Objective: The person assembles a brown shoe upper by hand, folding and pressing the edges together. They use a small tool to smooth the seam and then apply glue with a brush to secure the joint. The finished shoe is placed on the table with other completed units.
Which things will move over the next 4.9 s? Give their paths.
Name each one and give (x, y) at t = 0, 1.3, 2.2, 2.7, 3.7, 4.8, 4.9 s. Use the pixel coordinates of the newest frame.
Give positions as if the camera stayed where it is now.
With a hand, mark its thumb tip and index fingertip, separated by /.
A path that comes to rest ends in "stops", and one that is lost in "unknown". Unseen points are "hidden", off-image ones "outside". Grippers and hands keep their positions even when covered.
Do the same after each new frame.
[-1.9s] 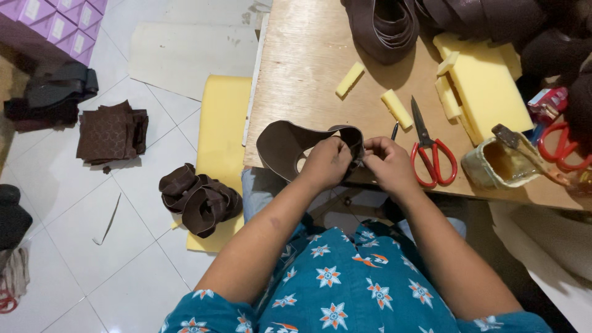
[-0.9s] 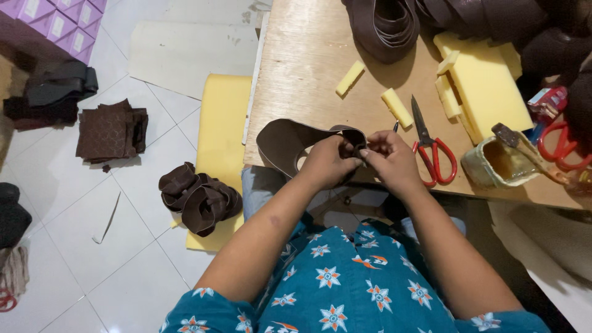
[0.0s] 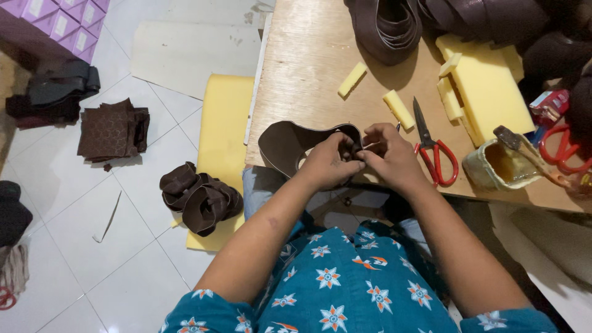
left hand: (363, 164)/(352, 146) (347, 146)/(343, 145) (347, 147)/(343, 146) (345, 143)/(340, 142) (348, 149)/(343, 144) (347, 141)/(342, 145) (346, 142)/(341, 146)
right hand: (364, 155)/(370, 136) (358, 144)/(361, 135) (356, 149)/(358, 140) (357, 152)/(357, 141) (367, 164)/(368, 153) (358, 149)/(365, 141) (359, 145)/(371, 132)

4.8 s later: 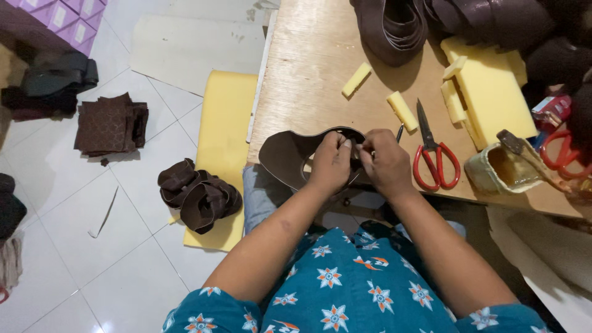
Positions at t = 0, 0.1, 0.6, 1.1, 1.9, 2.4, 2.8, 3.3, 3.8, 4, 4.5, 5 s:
brown leather shoe upper: (295, 154) (296, 155) (297, 154) (296, 155) (296, 158) (300, 159) (361, 171) (341, 186) stops
left hand: (349, 141)/(344, 145) (348, 142)/(343, 146) (354, 149)/(353, 146) (351, 145)/(349, 147) (357, 145)/(354, 147) (358, 165)/(358, 153) (360, 149)/(359, 136) (332, 140)/(335, 131) (329, 140)/(334, 132) (336, 145)/(339, 132) (347, 145)/(343, 136) (344, 140)/(335, 142)
right hand: (360, 149)/(367, 142) (361, 145)/(374, 133) (365, 147)/(366, 136) (359, 149)/(363, 141) (365, 150)/(365, 150) (373, 142)/(373, 137) (363, 153)/(372, 126) (362, 144)/(351, 129) (355, 146)/(353, 139) (357, 141)/(361, 134) (356, 130)/(358, 128) (365, 147)/(361, 126)

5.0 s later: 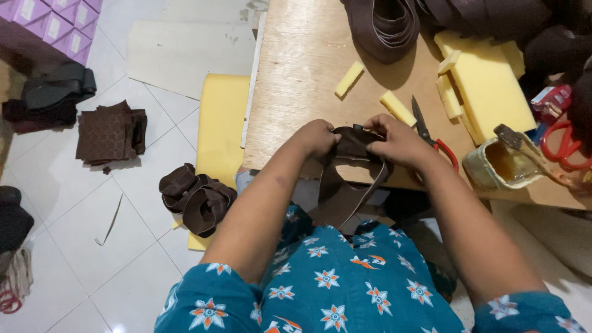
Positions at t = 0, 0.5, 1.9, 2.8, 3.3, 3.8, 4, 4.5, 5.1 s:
brown leather shoe upper: (344, 183) (343, 184) (355, 189) (354, 184) (350, 182) (353, 185) (353, 187) stops
left hand: (341, 139)/(333, 141) (324, 154)/(334, 144) (350, 147)/(343, 142) (337, 143)/(341, 133) (334, 137)/(333, 126) (338, 145)/(334, 131) (337, 142)/(333, 131) (341, 141)/(341, 130) (344, 135)/(344, 130)
right hand: (362, 146)/(358, 124) (350, 145)/(358, 139) (383, 153)/(379, 141) (355, 144)/(359, 125) (348, 140)/(353, 125) (345, 146)/(342, 137) (346, 146)/(346, 139) (350, 136)/(357, 123) (343, 141)/(352, 120)

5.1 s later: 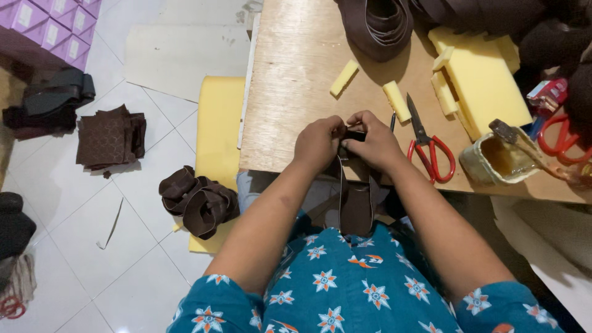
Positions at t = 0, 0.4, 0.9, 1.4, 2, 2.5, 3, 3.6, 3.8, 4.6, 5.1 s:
brown leather shoe upper: (355, 188) (347, 187) (342, 184) (344, 184) (350, 183) (358, 186) (353, 183) (374, 107) (362, 88) (375, 115) (366, 109)
left hand: (341, 133)/(341, 129) (323, 147)/(319, 133) (320, 139)/(314, 131) (319, 137)/(311, 130) (328, 138)/(329, 130) (338, 148)/(335, 138) (341, 143)/(336, 137) (369, 155)/(340, 147) (333, 127)/(323, 119) (326, 139)/(322, 123) (335, 144)/(331, 131)
right hand: (340, 140)/(349, 118) (338, 137)/(350, 121) (330, 145)/(339, 126) (335, 138)/(338, 116) (354, 144)/(353, 130) (354, 144)/(356, 127) (359, 134)/(356, 133) (360, 135)/(357, 134) (343, 141)/(335, 140) (368, 137)/(364, 129) (363, 144)/(359, 140)

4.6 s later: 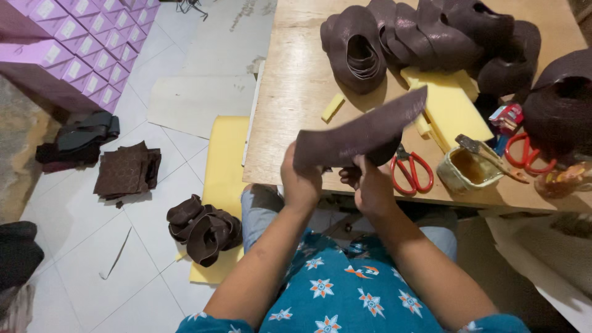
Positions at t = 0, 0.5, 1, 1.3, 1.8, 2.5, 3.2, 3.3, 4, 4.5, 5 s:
brown leather shoe upper: (361, 137) (353, 132) (358, 131) (365, 125) (344, 116) (347, 117) (324, 152) (324, 157) (322, 152) (325, 166) (307, 130)
left hand: (319, 157)/(315, 143) (328, 163)/(323, 152) (321, 152)/(330, 150) (327, 151)/(334, 162) (319, 158)/(318, 159) (325, 160)/(308, 154) (312, 144)/(322, 135) (307, 143)/(319, 137) (310, 137)/(316, 133) (313, 143)/(321, 142) (304, 142)/(315, 126)
right hand: (357, 157)/(354, 151) (351, 161)/(349, 159) (359, 151)/(362, 139) (343, 155)/(337, 155) (333, 159)/(324, 156) (351, 154)/(353, 145) (351, 150)/(341, 142) (351, 151)/(342, 147) (358, 147)/(341, 154) (343, 181)/(335, 171) (358, 147)/(366, 151)

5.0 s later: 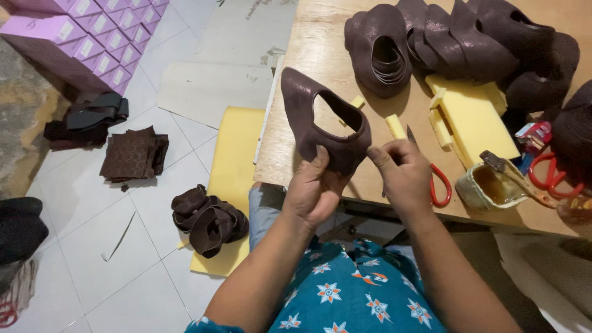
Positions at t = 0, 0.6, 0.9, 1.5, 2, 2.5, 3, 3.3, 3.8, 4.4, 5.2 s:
brown leather shoe upper: (324, 134) (366, 125) (377, 105) (372, 139) (372, 159) (370, 148) (364, 138) (366, 130) (361, 130) (344, 125) (319, 124)
left hand: (320, 147)/(332, 130) (329, 157)/(346, 153) (336, 171)/(344, 178) (323, 155)/(336, 161) (346, 166)/(352, 147) (348, 179)/(351, 173) (356, 189)/(355, 182) (343, 166)/(350, 157) (341, 160)/(341, 161) (324, 147)/(334, 136) (327, 154)/(323, 137)
right hand: (374, 154)/(381, 158) (392, 151)/(374, 174) (385, 165)/(370, 189) (392, 155)/(375, 145) (398, 132)/(376, 132) (366, 167)/(357, 156) (367, 163)/(362, 155) (376, 157)/(364, 146) (356, 174)/(352, 152) (365, 141)/(350, 138) (355, 147)/(359, 159)

